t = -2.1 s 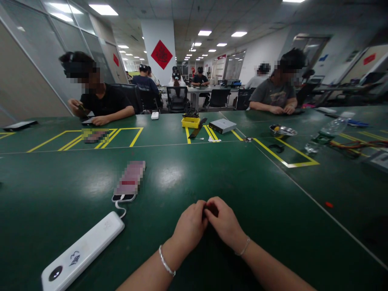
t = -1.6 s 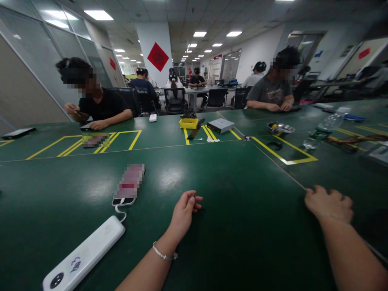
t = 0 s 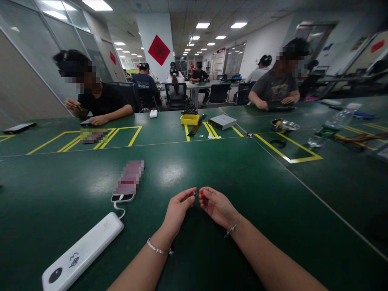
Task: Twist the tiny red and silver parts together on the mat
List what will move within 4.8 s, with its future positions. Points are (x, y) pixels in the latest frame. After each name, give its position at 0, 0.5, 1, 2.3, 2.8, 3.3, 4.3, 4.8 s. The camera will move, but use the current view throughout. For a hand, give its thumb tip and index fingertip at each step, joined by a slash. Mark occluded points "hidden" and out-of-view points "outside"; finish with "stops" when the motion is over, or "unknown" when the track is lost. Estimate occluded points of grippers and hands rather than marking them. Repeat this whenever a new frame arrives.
tiny red cap: (201, 195) (200, 194) (200, 195) (220, 184) hidden hidden hidden hidden
tiny silver metal part: (195, 194) (193, 194) (197, 197) (218, 186) hidden hidden hidden hidden
left hand: (195, 197)/(196, 190) (190, 193)/(194, 188) (197, 201)/(195, 190) (193, 200)/(190, 187) (189, 197)/(187, 187) (189, 198)/(190, 187) (200, 209)/(202, 194) unknown
right hand: (204, 192)/(202, 191) (203, 194)/(201, 191) (203, 192)/(201, 194) (223, 181)/(219, 180) unknown

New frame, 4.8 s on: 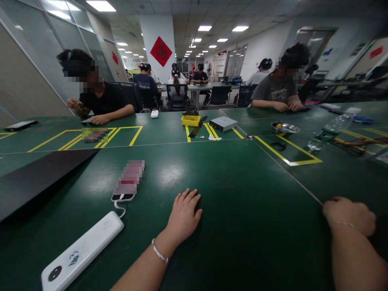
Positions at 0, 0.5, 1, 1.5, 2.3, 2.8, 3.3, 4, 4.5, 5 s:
tiny red cap: hidden (334, 203) (334, 203) hidden hidden (201, 195) (201, 196) (201, 195) (199, 195) (199, 197)
right hand: (327, 207)/(331, 199) (279, 188)/(275, 183) (207, 214)/(203, 205) (317, 201)/(318, 194) (205, 193)/(206, 193) (201, 196)/(201, 193) (203, 193)/(202, 192) (204, 191)/(201, 192) (202, 194)/(200, 192) (204, 197)/(196, 193)

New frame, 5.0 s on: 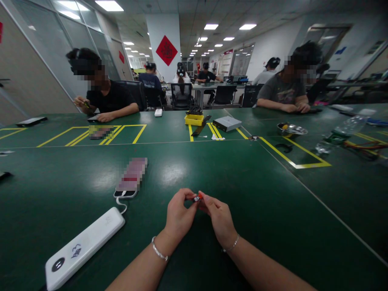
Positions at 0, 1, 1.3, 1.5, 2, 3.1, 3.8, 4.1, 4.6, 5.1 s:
tiny red cap: (200, 196) hidden hidden hidden (331, 203) hidden (325, 198) (319, 199) (319, 199) hidden
tiny silver metal part: (196, 199) hidden hidden hidden (328, 206) hidden hidden hidden (202, 198) (195, 191)
left hand: (196, 200)/(194, 197) (188, 191)/(184, 182) (187, 191)/(184, 183) (184, 191)/(184, 183) (197, 202)/(198, 191) (190, 198)/(195, 197) (188, 197)/(193, 196) (194, 198)/(197, 192) (201, 206)/(201, 198) (196, 197)/(196, 191)
right hand: (205, 197)/(198, 193) (305, 184)/(301, 181) (325, 198)/(326, 201) (331, 196)/(332, 193) (203, 212)/(199, 193) (328, 200)/(331, 200) (329, 201)/(327, 200) (278, 183)/(279, 184) (207, 193)/(204, 191) (311, 193)/(319, 201)

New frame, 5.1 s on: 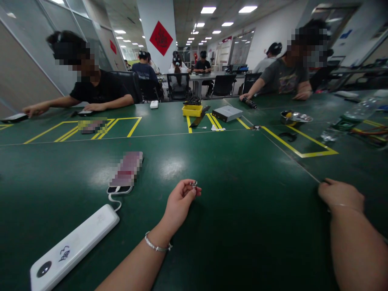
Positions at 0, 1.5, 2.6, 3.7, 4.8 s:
tiny red cap: hidden (213, 186) (206, 189) (204, 189) (205, 184)
tiny silver metal part: (195, 184) (199, 185) (204, 189) (201, 191) (205, 186)
left hand: (195, 191)/(196, 185) (198, 194)/(197, 190) (200, 199)/(201, 195) (199, 200)/(200, 196) (202, 197)/(199, 194)
right hand: (317, 183)/(325, 190) (216, 185)/(211, 186) (207, 195)/(202, 188) (206, 193)/(200, 188) (211, 184)/(207, 182)

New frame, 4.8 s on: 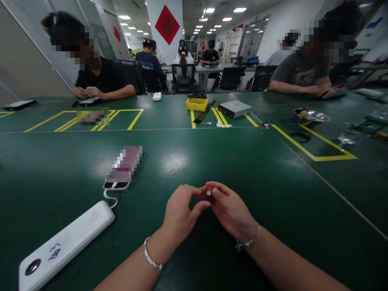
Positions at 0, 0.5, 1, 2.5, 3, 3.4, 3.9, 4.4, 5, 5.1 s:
tiny red cap: (208, 189) (350, 187) hidden hidden hidden outside hidden hidden (199, 185) (203, 186)
tiny silver metal part: (209, 193) hidden hidden hidden hidden hidden (197, 183) (192, 179) (192, 184) (195, 183)
left hand: (203, 200)/(200, 196) (187, 191)/(189, 179) (189, 190)/(191, 179) (197, 199)/(202, 187) (197, 196)/(202, 186) (206, 194)/(209, 187) (196, 184)/(198, 184) (193, 183)/(193, 181) (195, 187)/(194, 182) (196, 187)/(196, 183)
right hand: (215, 187)/(210, 183) (339, 188)/(338, 191) (308, 173)/(317, 170) unknown

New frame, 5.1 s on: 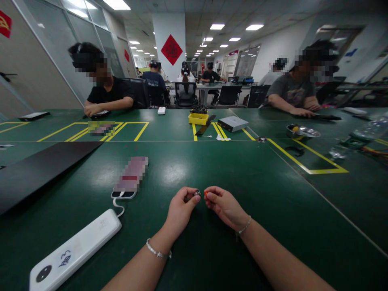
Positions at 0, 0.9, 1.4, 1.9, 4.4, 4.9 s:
left hand: (198, 197)/(198, 194) (199, 202)/(201, 197) (198, 199)/(198, 197) (201, 202)/(202, 197) (200, 206)/(204, 194) (199, 207)/(205, 198)

